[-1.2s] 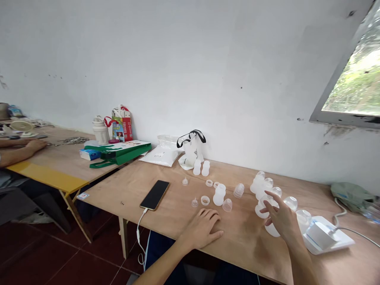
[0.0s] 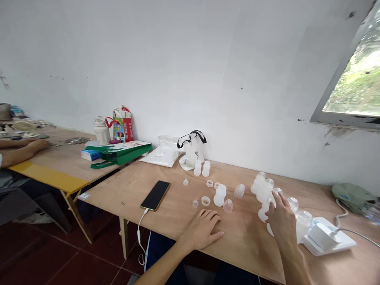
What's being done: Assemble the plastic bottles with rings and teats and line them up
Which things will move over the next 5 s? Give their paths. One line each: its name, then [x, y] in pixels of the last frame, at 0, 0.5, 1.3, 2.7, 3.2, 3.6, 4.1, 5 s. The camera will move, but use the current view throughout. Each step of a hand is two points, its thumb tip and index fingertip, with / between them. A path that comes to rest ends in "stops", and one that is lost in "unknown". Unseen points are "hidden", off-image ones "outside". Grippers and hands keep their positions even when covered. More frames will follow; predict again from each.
left hand: [224, 236]/[222, 223] [224, 236]/[222, 224] [205, 213]/[206, 204] [206, 212]/[206, 203] [204, 210]/[208, 208] [203, 210]/[205, 211] [205, 205]/[204, 209] [203, 199]/[201, 203]
right hand: [271, 203]/[270, 190] [268, 200]/[265, 190] [214, 218]/[207, 213] [212, 216]/[206, 211] [212, 217]/[207, 212] [212, 217]/[207, 212] [208, 221]/[201, 214] [208, 224]/[199, 209]

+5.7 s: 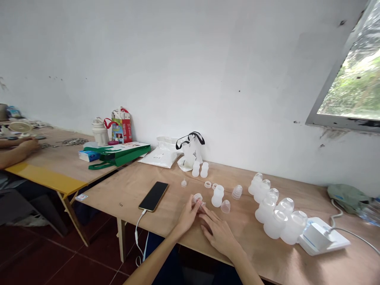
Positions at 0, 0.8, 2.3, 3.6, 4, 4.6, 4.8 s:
translucent screw ring: [198, 198] [196, 195] [203, 206] [202, 212] [203, 212] stops
clear silicone teat: hidden [208, 195] [205, 206] [201, 214] [203, 213] [205, 213] [206, 213]
left hand: [201, 200]/[198, 203] [199, 198]/[199, 198] [210, 213]/[208, 203] [202, 218]/[204, 218] [209, 211]/[206, 219] [208, 206]/[214, 202] [209, 208]/[214, 206]
right hand: [203, 226]/[197, 218] [206, 224]/[197, 213] [207, 225]/[204, 207] [208, 220]/[198, 211] [212, 220]/[202, 215] [209, 215]/[205, 208] [211, 214]/[206, 209]

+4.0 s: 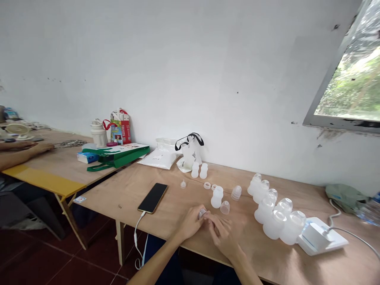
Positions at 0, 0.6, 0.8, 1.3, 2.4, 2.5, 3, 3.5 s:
translucent screw ring: [202, 213] [204, 213] [205, 214] [210, 211] [210, 218] [210, 218] [210, 216] [210, 215]
clear silicone teat: [202, 215] [204, 214] [205, 214] [210, 212] [210, 218] [210, 218] [210, 217] [210, 215]
left hand: [209, 212]/[206, 220] [207, 208]/[213, 204] [208, 210]/[214, 207] [212, 211]/[210, 220] [209, 215]/[202, 224] stops
right hand: [211, 221]/[202, 217] [209, 216]/[204, 210] [210, 215]/[205, 210] [213, 210]/[210, 209] [212, 213]/[210, 219] [211, 214]/[209, 219] [211, 214]/[208, 216] [212, 213]/[207, 212]

